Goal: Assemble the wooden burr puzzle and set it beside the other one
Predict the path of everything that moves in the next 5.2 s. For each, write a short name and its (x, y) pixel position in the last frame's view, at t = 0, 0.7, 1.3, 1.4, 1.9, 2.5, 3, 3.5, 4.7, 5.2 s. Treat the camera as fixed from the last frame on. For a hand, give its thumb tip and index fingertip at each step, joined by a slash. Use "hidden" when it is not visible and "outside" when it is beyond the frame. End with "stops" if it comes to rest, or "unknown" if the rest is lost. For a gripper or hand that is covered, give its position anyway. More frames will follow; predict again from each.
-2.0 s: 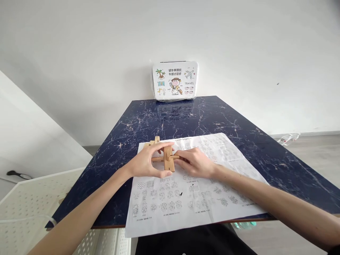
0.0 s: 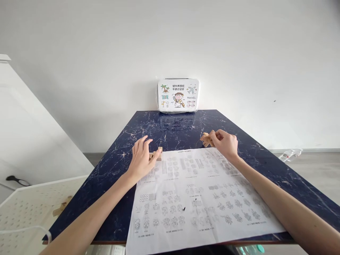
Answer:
darker wooden cross puzzle: (208, 140) (214, 140) (216, 143) stops
light notched wooden piece: hidden (147, 162) hidden hidden hidden (160, 166) (160, 166) (159, 166) stops
light notched wooden piece: (151, 155) (151, 155) (159, 158) (160, 159) (166, 161) (168, 164) stops
light notched wooden piece: (159, 153) (159, 153) (159, 153) (159, 153) (165, 158) (172, 163) (172, 164) (173, 165) stops
left hand: (159, 150)/(155, 141) (142, 140)/(145, 141) (166, 166)/(164, 151) (167, 170)/(165, 150) (175, 168)/(173, 160) (170, 176)/(167, 154) (170, 175)/(167, 155) (169, 175)/(168, 155) (168, 174)/(164, 161) (169, 174)/(164, 157)
right hand: (212, 133)/(217, 142) (224, 134)/(231, 139) (202, 140)/(213, 148) (193, 147)/(204, 154) (173, 154)/(176, 160) (177, 172)/(173, 157) (176, 172)/(173, 159) (175, 173)/(172, 157) (174, 175)/(171, 163) (174, 176)/(171, 163)

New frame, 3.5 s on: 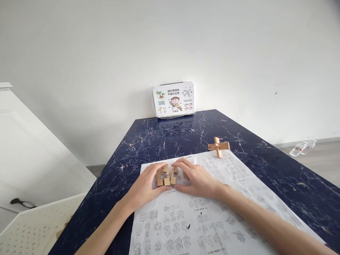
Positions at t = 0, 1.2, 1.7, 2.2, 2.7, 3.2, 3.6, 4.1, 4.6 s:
light notched wooden piece: (160, 177) (160, 177) (160, 175) (160, 171) (160, 170) (159, 173) (159, 173) (157, 171) (157, 170)
light notched wooden piece: (174, 176) (174, 177) (174, 178) (179, 162) (185, 164) (174, 170) (172, 172) (173, 172) (169, 172)
left hand: (170, 188)/(167, 165) (169, 187)/(164, 172) (169, 187)/(164, 168) (169, 182)/(162, 161) (168, 180)/(162, 161) (169, 182)/(164, 163) (170, 183)/(164, 163) (168, 179)/(163, 162) (168, 180)/(163, 164)
right hand: (177, 185)/(172, 168) (175, 187)/(172, 173) (175, 188)/(172, 173) (179, 162)/(177, 166) (185, 153)/(181, 167) (176, 167)/(179, 177) (177, 167)/(170, 169) (173, 176)/(169, 169) (174, 172)/(168, 169)

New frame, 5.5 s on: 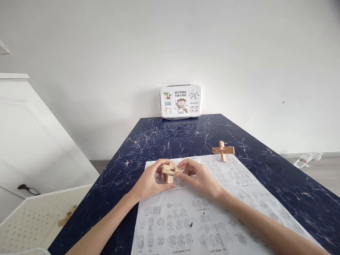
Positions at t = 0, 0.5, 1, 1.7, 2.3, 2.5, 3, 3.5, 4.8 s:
light notched wooden piece: (166, 169) (163, 169) (160, 164) stops
light notched wooden piece: (173, 171) (172, 172) (174, 164) (174, 163) (174, 165) (174, 164) (172, 167) (169, 175) (170, 176)
left hand: (177, 187)/(172, 164) (176, 182)/(170, 164) (164, 169)/(159, 158) (177, 191)/(176, 168) (175, 181)/(172, 163) (175, 181)/(171, 162) (177, 185)/(175, 162) (180, 194)/(174, 171) (179, 187)/(174, 169)
right hand: (177, 174)/(178, 170) (178, 172)/(177, 171) (181, 164)/(180, 166) (181, 164)/(181, 166) (181, 164)/(181, 167) (181, 164)/(182, 167) (180, 166)/(180, 168) (176, 174)/(178, 173) (176, 175)/(179, 174)

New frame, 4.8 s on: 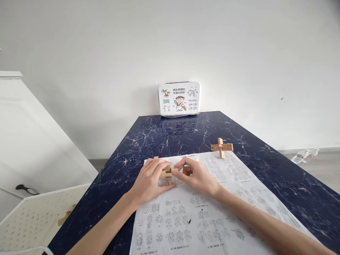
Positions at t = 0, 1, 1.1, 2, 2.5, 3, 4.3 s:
light notched wooden piece: (168, 176) (169, 176) (168, 176) (163, 165) (165, 168) stops
light notched wooden piece: (168, 174) (169, 170) (168, 169) (162, 161) (165, 164) stops
left hand: (177, 185)/(172, 167) (177, 184)/(172, 165) (177, 184)/(171, 165) (170, 168)/(165, 158) (175, 176)/(168, 160) stops
right hand: (174, 173)/(178, 172) (173, 168)/(176, 168) (173, 168)/(176, 168) (176, 169)/(176, 171) (174, 177)/(171, 168) (170, 186)/(167, 174) (168, 192)/(165, 180)

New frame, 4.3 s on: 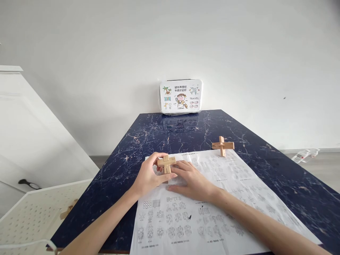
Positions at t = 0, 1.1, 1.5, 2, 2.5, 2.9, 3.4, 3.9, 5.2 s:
light notched wooden piece: (167, 166) (162, 158) (167, 164) (168, 168) (169, 168) (169, 169) stops
light notched wooden piece: (166, 161) (162, 154) (167, 159) (169, 161) (168, 162) (168, 163) (168, 164) (170, 166) (169, 167)
left hand: (176, 175)/(169, 158) (171, 165)/(162, 149) (175, 173)/(168, 155) (174, 174)/(171, 157) (175, 175)/(170, 158) (175, 175)/(171, 158) (176, 174)/(171, 161) (177, 176)/(173, 165) (179, 181)/(175, 159)
right hand: (169, 188)/(165, 176) (177, 168)/(176, 169) (176, 164)/(178, 166) (175, 168)/(180, 169) (175, 167)/(180, 170) (176, 169)/(179, 172) (176, 169)/(179, 172) (176, 172)/(178, 173) (177, 164)/(180, 173)

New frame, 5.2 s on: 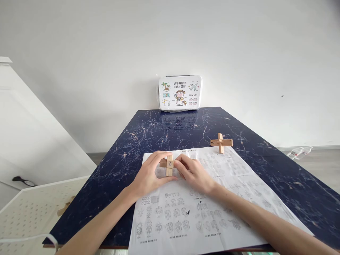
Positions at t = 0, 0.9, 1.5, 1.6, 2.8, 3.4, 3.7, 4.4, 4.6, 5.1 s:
light notched wooden piece: (169, 164) (202, 141) stops
light notched wooden piece: (169, 167) (202, 141) stops
light notched wooden piece: (167, 164) (202, 141) stops
left hand: (177, 178)/(173, 156) (172, 169)/(172, 157) (172, 173)/(172, 174) stops
right hand: (175, 161)/(178, 170) (187, 149)/(188, 154) (176, 159)/(182, 168) stops

